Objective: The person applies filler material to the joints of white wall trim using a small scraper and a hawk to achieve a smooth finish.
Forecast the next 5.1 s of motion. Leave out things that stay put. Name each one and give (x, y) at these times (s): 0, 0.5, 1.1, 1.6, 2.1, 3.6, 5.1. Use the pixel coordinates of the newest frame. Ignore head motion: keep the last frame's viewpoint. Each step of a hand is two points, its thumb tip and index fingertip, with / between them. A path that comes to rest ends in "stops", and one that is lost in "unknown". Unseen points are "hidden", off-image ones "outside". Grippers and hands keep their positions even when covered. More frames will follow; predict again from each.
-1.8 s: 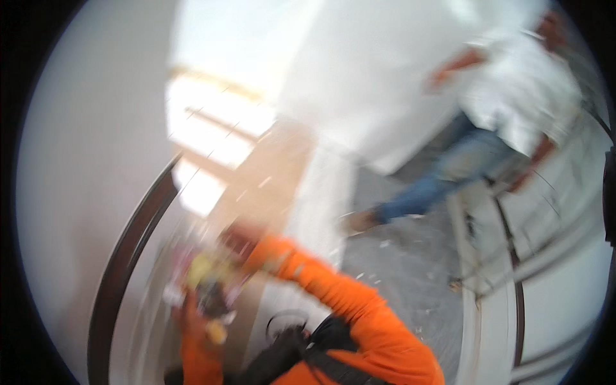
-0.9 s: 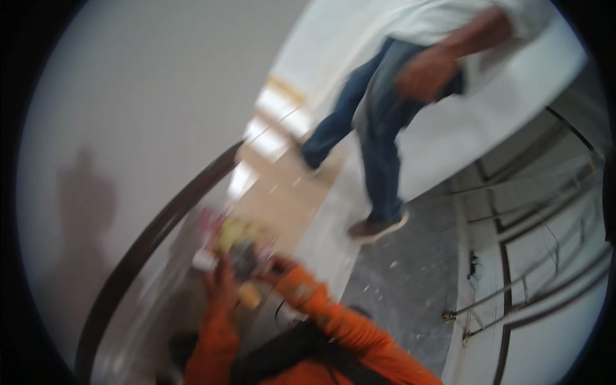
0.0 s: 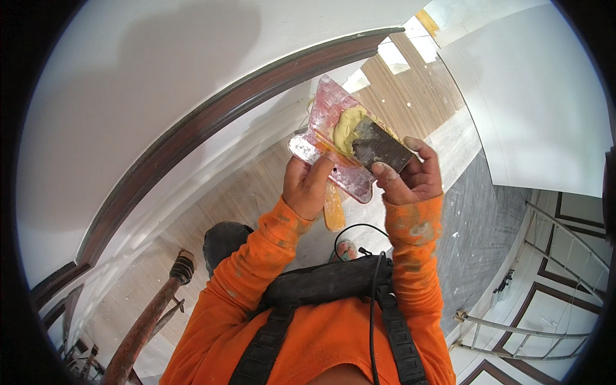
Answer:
pink hawk with yellow filler and orange-handled knife: (345, 140) (342, 146) (340, 153) (338, 153) (334, 152) (208, 245) (229, 232)
small flat metal scraper: (381, 147) (388, 173) (413, 182) (383, 170) (414, 171) (312, 100) (319, 104)
left hand: (330, 152)/(334, 139) (320, 150)/(329, 144) (328, 159)/(334, 146) (329, 158)/(334, 149) (319, 156)/(321, 144) (166, 262)/(173, 225) (183, 241)/(193, 212)
right hand: (381, 165)/(400, 142) (409, 193)/(405, 187) (422, 191)/(429, 169) (399, 181)/(389, 171) (423, 176)/(421, 159) (299, 114)/(315, 100) (318, 113)/(318, 101)

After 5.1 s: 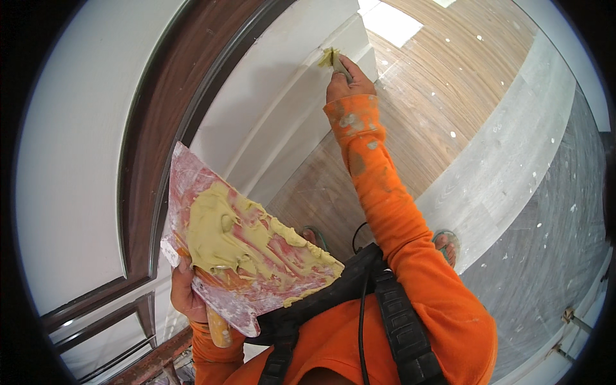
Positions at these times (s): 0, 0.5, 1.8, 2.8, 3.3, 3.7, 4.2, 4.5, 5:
pink hawk with yellow filler and orange-handled knife: (234, 250) (240, 239) (239, 238) (244, 232) (247, 227) (266, 206) (257, 213) (264, 204) (270, 176)
small flat metal scraper: (338, 64) (329, 78) (329, 79) (333, 67) (338, 69) (338, 78) (332, 70) (326, 75) (394, 58)
left hand: (175, 265)/(188, 234) (181, 259)/(194, 226) (179, 258)/(194, 226) (184, 252)/(199, 220) (188, 247)/(203, 217) (204, 221)/(225, 193) (199, 230)/(217, 204) (204, 225)/(224, 198) (230, 191)/(240, 166)
right hand: (340, 75)/(338, 61) (332, 86)/(333, 70) (336, 97)/(334, 79) (338, 86)/(334, 68) (344, 83)/(341, 68) (344, 100)/(339, 85) (339, 86)/(333, 71) (336, 95)/(328, 80) (406, 64)/(398, 41)

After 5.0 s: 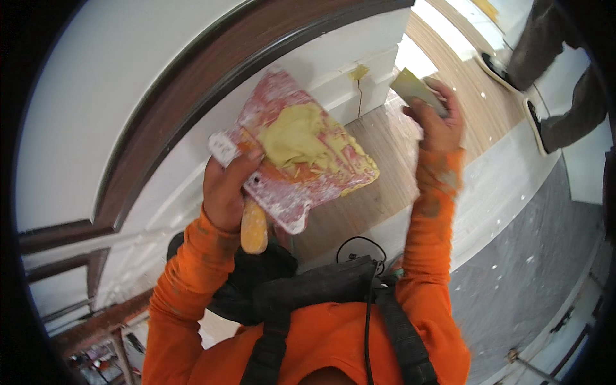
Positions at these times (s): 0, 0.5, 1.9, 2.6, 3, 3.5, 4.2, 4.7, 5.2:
pink hawk with yellow filler and orange-handled knife: (289, 152) (326, 157) (320, 145) (294, 147) (266, 187) (241, 194) (279, 181) (277, 182) (283, 182)
small flat metal scraper: (416, 91) (362, 166) (400, 158) (437, 105) (367, 91) (351, 85) (363, 99) (360, 93) (366, 85)
left hand: (250, 154)/(261, 135) (303, 145)/(314, 140) (295, 136)/(302, 129) (255, 140)/(267, 129) (211, 186)/(227, 171) (191, 196)/(205, 180) (224, 177)/(241, 156) (223, 182)/(240, 162) (238, 184)/(248, 159)
right hand: (423, 99)/(424, 80) (398, 179)/(367, 170) (408, 164)/(393, 152) (446, 113)/(446, 90) (361, 102)/(371, 90) (337, 95)/(359, 82) (368, 105)/(371, 92) (372, 91)/(366, 92) (376, 82)/(373, 79)

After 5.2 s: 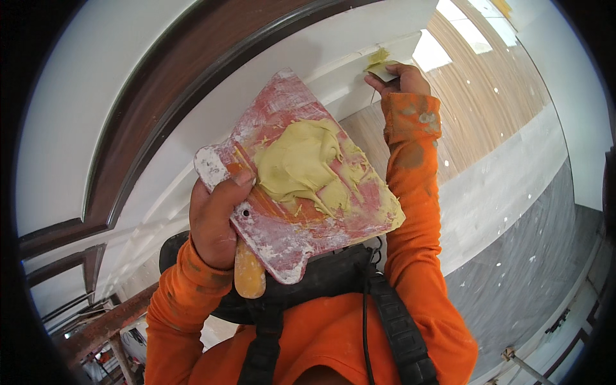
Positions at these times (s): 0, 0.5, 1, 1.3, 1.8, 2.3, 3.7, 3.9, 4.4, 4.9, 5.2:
pink hawk with yellow filler and orange-handled knife: (294, 178) (295, 175) (289, 172) (294, 171) (293, 169) (285, 167) (287, 173) (285, 171) (286, 173) (300, 167) (301, 167)
small flat metal scraper: (382, 71) (385, 70) (387, 65) (390, 63) (394, 87) (380, 78) (387, 82) (383, 79) (387, 65) (435, 64) (381, 90)
left hand: (240, 180)/(252, 150) (246, 175)/(258, 151) (248, 177)/(261, 153) (250, 169)/(263, 152) (246, 166)/(259, 142) (238, 168)/(248, 149) (234, 174)/(246, 152) (234, 180)/(245, 151) (238, 182)/(247, 157) (256, 182)/(257, 152) (247, 168)/(260, 146)
right hand: (393, 68)/(389, 65) (395, 65)/(391, 65) (397, 59)/(392, 57) (401, 59)/(394, 54) (404, 85)/(397, 79) (388, 72)/(384, 70) (404, 83)/(394, 81) (398, 76)/(389, 75) (399, 59)/(394, 60) (444, 67)/(432, 59) (389, 93)/(389, 80)

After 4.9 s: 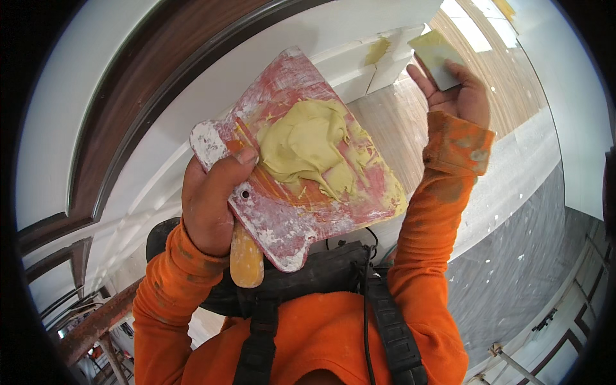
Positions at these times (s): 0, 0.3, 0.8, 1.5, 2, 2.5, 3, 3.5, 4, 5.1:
pink hawk with yellow filler and orange-handled knife: (294, 159) (294, 158) (284, 156) (290, 159) (292, 160) (291, 156) (292, 151) (323, 145) (353, 134) (193, 187)
small flat metal scraper: (438, 59) (378, 81) (372, 79) (373, 76) (374, 72) (374, 71) (416, 64) (463, 127) (458, 181) (376, 58)
left hand: (245, 174)/(247, 141) (236, 159)/(250, 135) (226, 156)/(237, 136) (229, 160)/(241, 137) (232, 161)/(243, 133) (234, 153)/(247, 130) (234, 153)/(247, 130) (273, 141)/(283, 128) (286, 120)/(307, 106) (132, 189)/(155, 152)
right hand: (448, 62)/(436, 53) (387, 85)/(387, 71) (381, 82)/(379, 78) (383, 77)/(378, 73) (385, 73)/(379, 70) (385, 68)/(379, 66) (421, 68)/(421, 59) (467, 148)/(471, 113) (456, 189)/(466, 181) (365, 72)/(380, 57)

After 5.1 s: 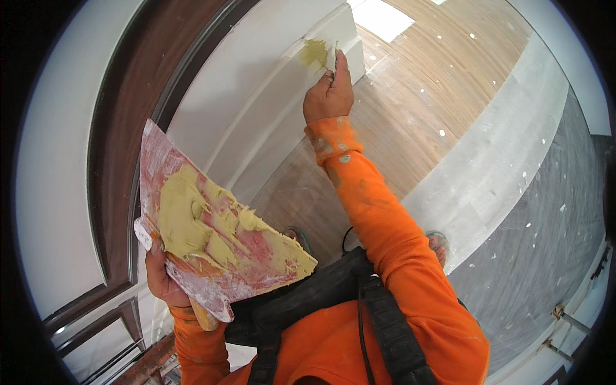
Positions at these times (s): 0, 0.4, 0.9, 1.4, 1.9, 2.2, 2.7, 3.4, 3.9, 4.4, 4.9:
pink hawk with yellow filler and orange-handled knife: (202, 234) (190, 243) (186, 246) (198, 235) (195, 235) (193, 237) (198, 232) (195, 233) (203, 228) (207, 229) (213, 227)
small flat metal scraper: (335, 58) (317, 61) (309, 67) (318, 75) (321, 65) (312, 67) (305, 72) (317, 66) (324, 63) (342, 76) (334, 70)
left hand: (150, 247)/(162, 212) (144, 253)/(156, 222) (143, 256)/(152, 228) (146, 244)/(159, 212) (146, 247)/(159, 215) (145, 249)/(157, 219) (148, 243)/(160, 212) (145, 246)/(158, 215) (148, 241)/(162, 209) (148, 242)/(162, 211) (150, 246)/(165, 216)
right hand: (329, 75)/(339, 55) (307, 76)/(325, 54) (298, 85)/(313, 59) (312, 95)/(322, 71) (316, 80)/(330, 59) (304, 84)/(319, 58) (296, 99)/(306, 70) (312, 76)/(324, 55) (317, 77)/(326, 57) (340, 77)/(346, 68) (336, 65)/(338, 67)

